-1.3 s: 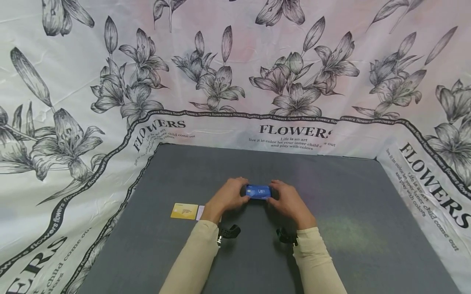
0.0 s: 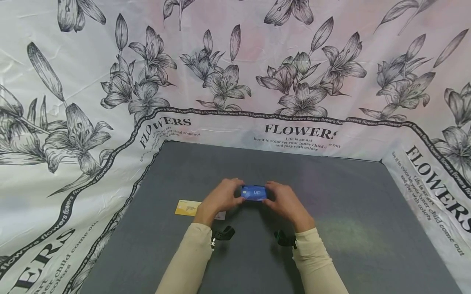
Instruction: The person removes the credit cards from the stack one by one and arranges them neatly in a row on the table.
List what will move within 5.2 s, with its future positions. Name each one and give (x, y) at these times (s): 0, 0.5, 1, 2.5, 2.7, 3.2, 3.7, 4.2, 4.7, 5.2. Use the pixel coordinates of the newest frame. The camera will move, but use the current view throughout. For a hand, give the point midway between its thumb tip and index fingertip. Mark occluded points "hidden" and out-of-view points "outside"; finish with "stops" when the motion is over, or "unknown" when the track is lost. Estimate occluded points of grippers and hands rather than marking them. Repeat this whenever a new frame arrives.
dark blue credit card: (254, 193) (250, 196) (246, 201) (238, 212) stops
left hand: (248, 190) (245, 194) (241, 199) (235, 210) (234, 211) (234, 212) (235, 207) (243, 196) (254, 190) (262, 188)
right hand: (268, 192) (264, 196) (260, 201) (252, 212) (252, 213) (252, 214) (254, 211) (262, 199) (274, 193) (279, 189)

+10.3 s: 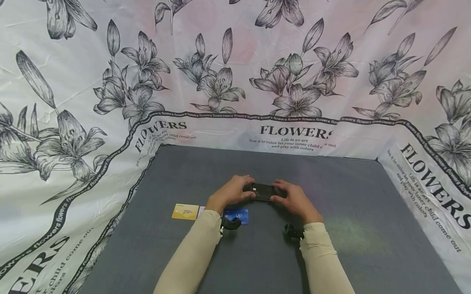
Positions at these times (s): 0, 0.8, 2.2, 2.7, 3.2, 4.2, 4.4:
black credit card: (263, 191) (265, 189) (266, 209) (263, 214) (261, 216) stops
left hand: (259, 188) (261, 187) (262, 206) (259, 212) (257, 213) stops
right hand: (275, 190) (279, 190) (280, 207) (277, 211) (274, 214) stops

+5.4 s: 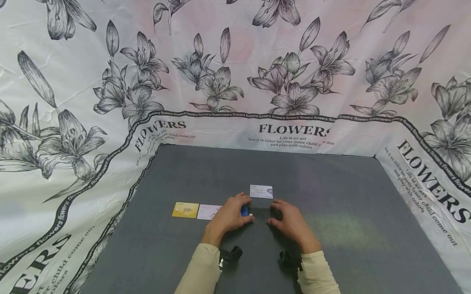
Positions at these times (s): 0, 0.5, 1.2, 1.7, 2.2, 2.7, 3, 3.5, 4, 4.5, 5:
left hand: (256, 208) (255, 195) (256, 188) stops
right hand: (273, 211) (278, 199) (280, 190) (277, 187) stops

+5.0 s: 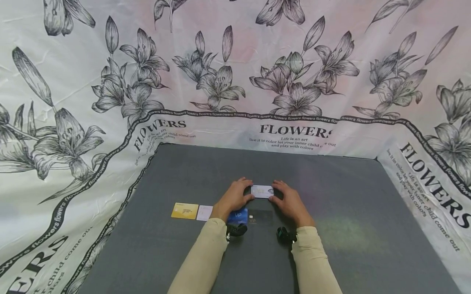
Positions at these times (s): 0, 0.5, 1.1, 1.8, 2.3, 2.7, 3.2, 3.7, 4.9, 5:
white credit card with dark purple motif: (262, 191) (263, 191) (267, 190) (276, 191) (282, 196) (288, 203) (290, 210) (289, 216) stops
left hand: (257, 189) (258, 188) (262, 187) (270, 188) (276, 194) (281, 199) (283, 207) (283, 213) (282, 216) (282, 216)
right hand: (274, 190) (275, 189) (281, 189) (289, 190) (295, 195) (301, 201) (302, 209) (301, 214) (299, 218) (299, 218)

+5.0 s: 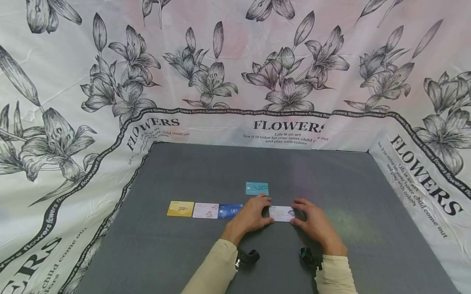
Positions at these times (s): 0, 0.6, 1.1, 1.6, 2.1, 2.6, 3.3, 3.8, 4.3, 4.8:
right hand: (293, 212) (294, 212) (293, 210) (291, 202) (285, 192) (277, 185) (272, 184) (270, 187) stops

